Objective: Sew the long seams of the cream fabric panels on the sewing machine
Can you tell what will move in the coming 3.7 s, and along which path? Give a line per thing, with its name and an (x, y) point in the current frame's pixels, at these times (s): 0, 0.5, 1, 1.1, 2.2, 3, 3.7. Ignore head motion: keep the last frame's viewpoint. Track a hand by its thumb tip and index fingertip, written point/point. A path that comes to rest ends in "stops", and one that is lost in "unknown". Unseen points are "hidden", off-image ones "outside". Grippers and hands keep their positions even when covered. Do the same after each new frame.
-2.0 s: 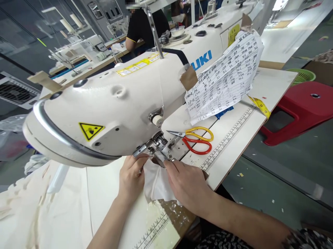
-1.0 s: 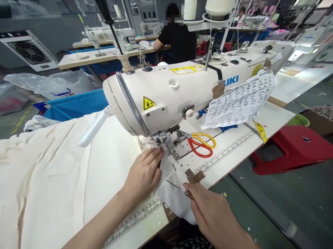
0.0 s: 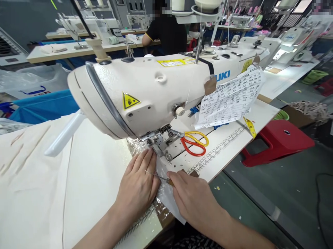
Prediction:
cream fabric panel: (164, 185) (161, 175) (154, 180) (154, 181) (147, 158) (139, 152) (129, 141)
wooden-handled awl: (170, 182) (165, 175) (167, 176) (167, 181) (200, 175) (195, 172) (166, 182)
left hand: (156, 172)/(158, 154) (154, 170)/(156, 154) (142, 160)/(149, 148) (145, 161)/(149, 150) (158, 170)/(157, 155) (158, 171)/(157, 155) (153, 163)/(153, 150)
right hand: (178, 186)/(168, 179) (172, 179)/(164, 173) (168, 180)/(159, 172) (170, 185)/(160, 176) (192, 172)/(185, 172) (196, 172)/(191, 164) (160, 178)/(154, 172)

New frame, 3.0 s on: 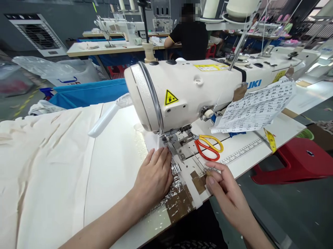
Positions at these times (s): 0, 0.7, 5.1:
cream fabric panel: (155, 147) (148, 135) hidden
wooden-handled awl: (209, 175) (182, 178) hidden
left hand: (171, 168)/(171, 153) (167, 159)/(167, 148) unknown
right hand: (210, 175)/(205, 167) (175, 174)/(169, 167) (192, 135)/(201, 143)

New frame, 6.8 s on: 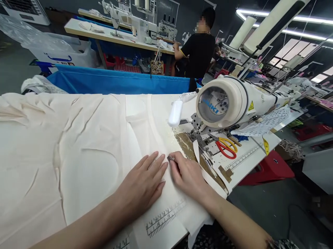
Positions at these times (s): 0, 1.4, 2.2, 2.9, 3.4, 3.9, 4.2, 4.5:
cream fabric panel: (159, 163) (161, 162) (165, 160) (167, 159) (170, 160) stops
small flat metal creasing tool: (171, 158) (172, 162) (180, 169) (184, 178) (187, 178) (185, 179) (186, 182) (196, 191)
left hand: (164, 180)/(169, 163) (163, 182)/(169, 168) (165, 187)/(174, 174) (167, 192)/(175, 176) (164, 195)/(179, 180) (164, 195)/(180, 181) (167, 199)/(180, 182) (166, 195)/(179, 180)
right hand: (172, 161)/(169, 158) (174, 166)/(172, 164) (183, 172)/(179, 171) (188, 184)/(183, 185) (190, 182)/(184, 177) (189, 185)/(183, 181) (192, 192)/(186, 188) (201, 199)/(195, 197)

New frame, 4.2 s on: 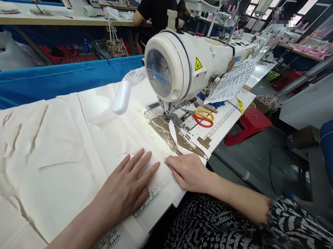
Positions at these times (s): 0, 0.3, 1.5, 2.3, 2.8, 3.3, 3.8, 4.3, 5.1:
cream fabric panel: (143, 147) (144, 147) (139, 149) (141, 149) (140, 150) (142, 149) (141, 147) (138, 153) (138, 153)
small flat metal creasing tool: (166, 163) (177, 167) (163, 161) (164, 160) (167, 162) (169, 165) (183, 173) (170, 163) (177, 166)
left hand: (149, 183)/(160, 165) (147, 180)/(158, 163) (149, 185)/(159, 165) (151, 186)/(161, 169) (151, 187)/(162, 168) (155, 190)/(165, 170) (155, 190)/(165, 170) (155, 186)/(163, 169) (156, 187)/(164, 170)
right hand: (173, 169)/(168, 167) (182, 172)/(178, 172) (169, 168)/(165, 167) (167, 162)/(164, 161) (170, 163)/(167, 163) (173, 168)/(168, 166) (188, 179)/(183, 179) (172, 167)/(168, 164) (181, 168)/(178, 170)

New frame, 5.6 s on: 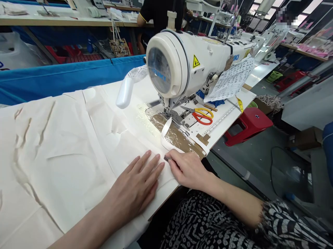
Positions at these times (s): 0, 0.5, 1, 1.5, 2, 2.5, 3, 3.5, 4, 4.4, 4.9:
small flat metal creasing tool: (166, 158) (173, 155) (170, 163) (179, 167) (164, 157) (172, 162) (174, 162) (173, 163) (167, 159) (166, 158) (178, 165)
left hand: (156, 181)/(164, 165) (156, 181)/(165, 166) (157, 184)/(167, 167) (152, 180)/(163, 165) (153, 177)/(161, 163) (152, 177)/(161, 163) (162, 185)/(168, 168) (162, 185)/(170, 170) (156, 177)/(164, 161) (158, 181)/(165, 166) (158, 181)/(165, 166)
right hand: (170, 160)/(168, 160) (176, 155)/(173, 157) (174, 165)/(169, 164) (183, 171)/(179, 173) (168, 160)/(165, 158) (176, 167)/(174, 168) (178, 166)/(174, 165) (179, 169)/(175, 168) (172, 165)/(169, 164) (170, 162)/(168, 162) (182, 169)/(179, 171)

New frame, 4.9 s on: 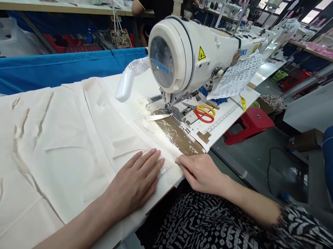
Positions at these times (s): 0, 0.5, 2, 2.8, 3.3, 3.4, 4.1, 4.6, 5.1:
cream fabric panel: (133, 140) (130, 140) (152, 150) (149, 139) (143, 135) (141, 133) (130, 133) (132, 134) (135, 131)
small flat metal creasing tool: (177, 162) (169, 156) (174, 157) (194, 158) (178, 141) (164, 132) (140, 128) (144, 132) (147, 129)
left hand: (157, 177)/(164, 162) (158, 177)/(167, 163) (145, 161)/(140, 166) (138, 131)/(134, 134) (132, 140)/(140, 131) (133, 143)/(140, 131) (133, 145)/(139, 134) (133, 145)/(138, 134) (134, 148)/(142, 137)
right hand: (181, 166)/(178, 167) (172, 159)/(169, 158) (175, 158)/(176, 162) (196, 154)/(200, 156) (184, 139)/(189, 146) (169, 133)/(172, 140) (143, 130)/(139, 129) (147, 133)/(144, 135) (150, 130)/(146, 130)

